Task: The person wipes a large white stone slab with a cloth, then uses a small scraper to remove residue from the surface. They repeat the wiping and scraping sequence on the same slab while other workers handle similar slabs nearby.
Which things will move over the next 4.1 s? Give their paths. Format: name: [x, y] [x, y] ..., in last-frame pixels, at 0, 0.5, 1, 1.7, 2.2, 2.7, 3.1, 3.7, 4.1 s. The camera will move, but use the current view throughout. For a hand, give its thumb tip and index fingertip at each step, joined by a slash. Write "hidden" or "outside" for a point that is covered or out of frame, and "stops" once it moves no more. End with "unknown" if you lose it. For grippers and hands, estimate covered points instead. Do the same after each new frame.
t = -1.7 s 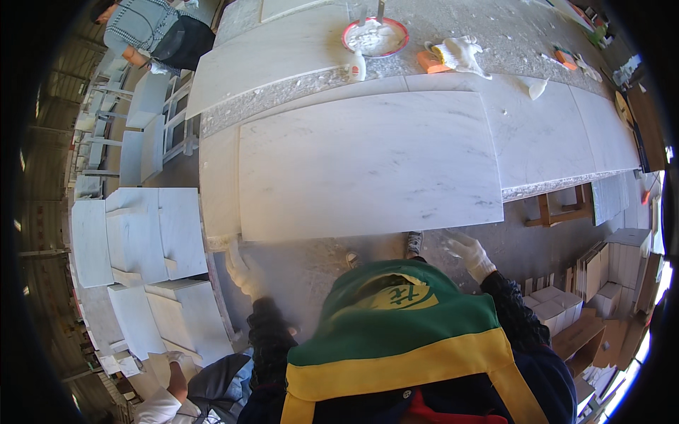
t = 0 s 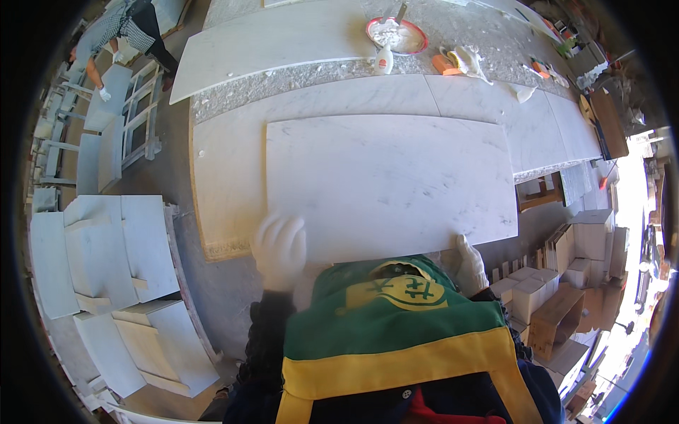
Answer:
large white marble slab: [390, 182] [396, 161] stops
small metal scraper blade: hidden hidden hidden hidden [406, 56] [410, 59] [415, 57] [415, 116] [383, 185]
small white glue bottle with red label: [384, 61] [384, 61] [384, 61] [384, 61] [384, 61] [384, 61] [379, 61] [275, 136] [270, 162]
left hand: [297, 230]/[297, 221] [313, 207]/[312, 195] [337, 178]/[341, 163] [331, 183]/[336, 169] [329, 185]/[335, 172] [383, 87]/[353, 71] [384, 77]/[359, 70] [280, 150]/[276, 140] [283, 177]/[279, 164]
right hand: [463, 234]/[446, 241] [466, 209]/[449, 222] [487, 150]/[474, 167] [408, 64]/[405, 59] [422, 57]/[420, 56] [415, 65]/[412, 62] [426, 60]/[418, 59] [435, 119]/[424, 116] [401, 193]/[393, 186]

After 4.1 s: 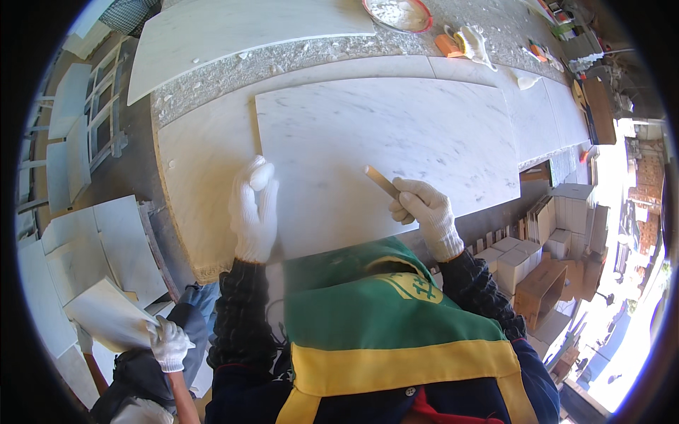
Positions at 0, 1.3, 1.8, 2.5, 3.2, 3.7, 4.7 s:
small metal scraper blade: [384, 183] [371, 173] [364, 174] [365, 165] [366, 175] [374, 179] [390, 188]
small white glue bottle with red label: [259, 176] [266, 175] [265, 176] [266, 177] [265, 176] [279, 180] [321, 164]
left hand: [272, 183]/[266, 169] [277, 183]/[269, 166] [278, 183]/[269, 165] [278, 182]/[270, 164] [278, 181]/[267, 163] [287, 186]/[279, 164] [307, 167]/[298, 165]
right hand: [405, 194]/[395, 184] [372, 187]/[373, 172] [367, 187]/[367, 180] [369, 181]/[369, 167] [376, 197]/[374, 183] [385, 202]/[383, 187] [394, 207]/[398, 192]

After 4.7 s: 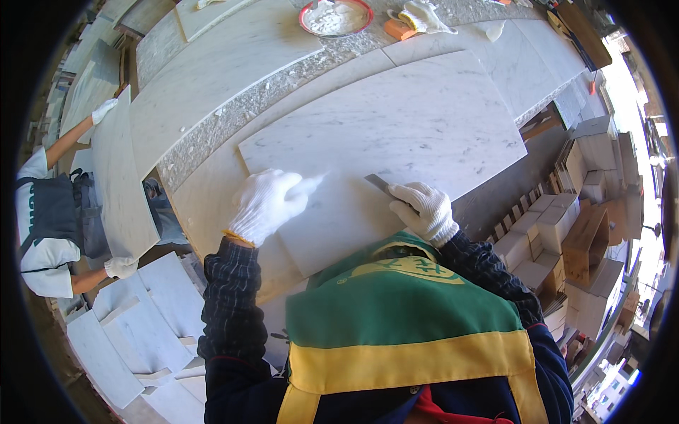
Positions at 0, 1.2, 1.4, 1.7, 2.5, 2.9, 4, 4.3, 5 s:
small metal scraper blade: [384, 188] [382, 183] [402, 153] [405, 149] [418, 142] stops
left hand: [299, 192]/[292, 192] [303, 202]/[301, 177] [301, 205]/[294, 180] [298, 200]/[294, 178] stops
right hand: [394, 204]/[393, 189] [396, 201]/[393, 184] [409, 171]/[410, 159] [411, 168]/[413, 154] [425, 158]/[428, 144] stops

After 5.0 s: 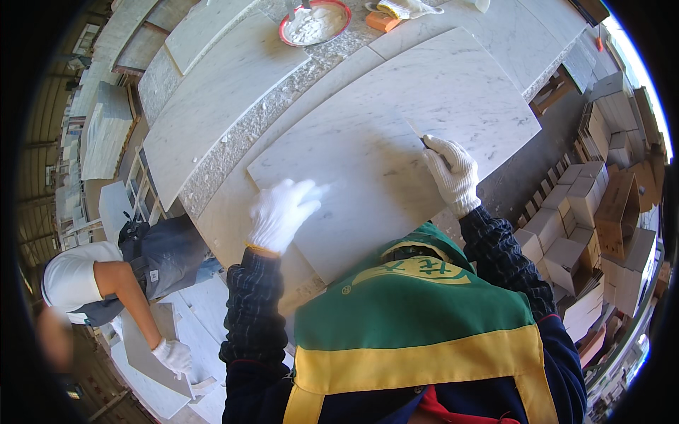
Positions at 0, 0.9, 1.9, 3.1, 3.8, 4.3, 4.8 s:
small metal scraper blade: [418, 134] [433, 114] [430, 113] [430, 112] [429, 111] [430, 109] [442, 104]
small white glue bottle with red label: [310, 195] [319, 58] stops
left hand: [317, 207]/[309, 189] [322, 64]/[310, 53] [353, 202]/[331, 163] [351, 202]/[338, 175] [368, 172]/[335, 144] [400, 183]/[372, 150] [384, 189]/[364, 161]
right hand: [428, 153]/[429, 138] [441, 134]/[443, 121] [437, 131]/[438, 117] [435, 129]/[437, 117] [436, 128]/[437, 116] [437, 127]/[438, 115] [447, 121]/[446, 109]

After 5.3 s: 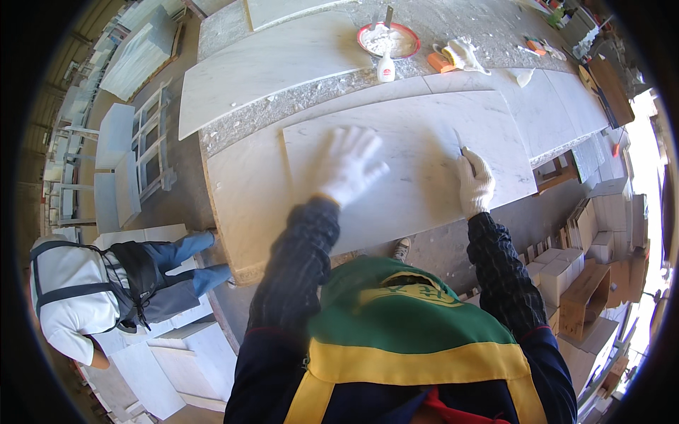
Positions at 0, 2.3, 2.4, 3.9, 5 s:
small metal scraper blade: [460, 144] [357, 168] [364, 165] [371, 168] [469, 159]
left hand: [366, 157]/[351, 131] [317, 138]/[315, 129] [317, 139]/[315, 129] [319, 141]/[316, 129] [290, 163]/[266, 146]
right hand: [462, 161]/[464, 153] [374, 164]/[359, 161] [376, 165]/[360, 159] [372, 185]/[369, 166] [462, 175]/[475, 155]

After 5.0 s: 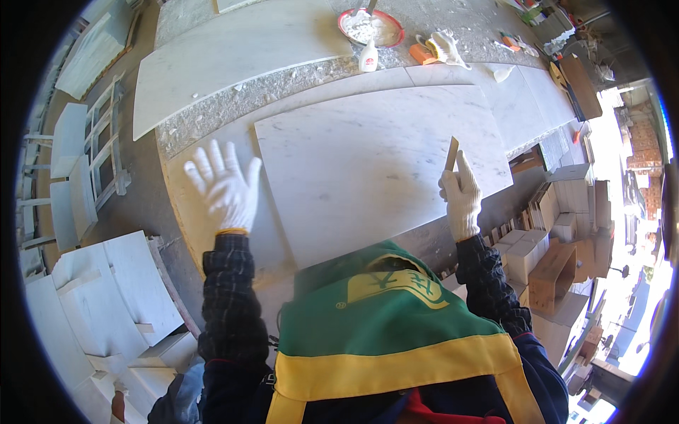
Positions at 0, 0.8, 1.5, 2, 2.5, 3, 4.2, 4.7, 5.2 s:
small metal scraper blade: [452, 155] [390, 47] hidden hidden hidden hidden hidden hidden [384, 51]
left hand: [261, 161]/[233, 143] [280, 206]/[262, 190] [240, 213]/[232, 197] [265, 224]/[249, 210] [273, 274]/[254, 264] [280, 265]/[268, 257] [348, 82]/[324, 63] [354, 79]/[328, 65] [367, 74]/[352, 68]
right hand: [446, 171]/[457, 150] [399, 36]/[395, 44] [279, 242]/[258, 203] [476, 179]/[488, 163] [465, 216]/[464, 209] [476, 139]/[469, 129] [483, 165]/[474, 149] [450, 170]/[444, 158] [395, 58]/[391, 58]

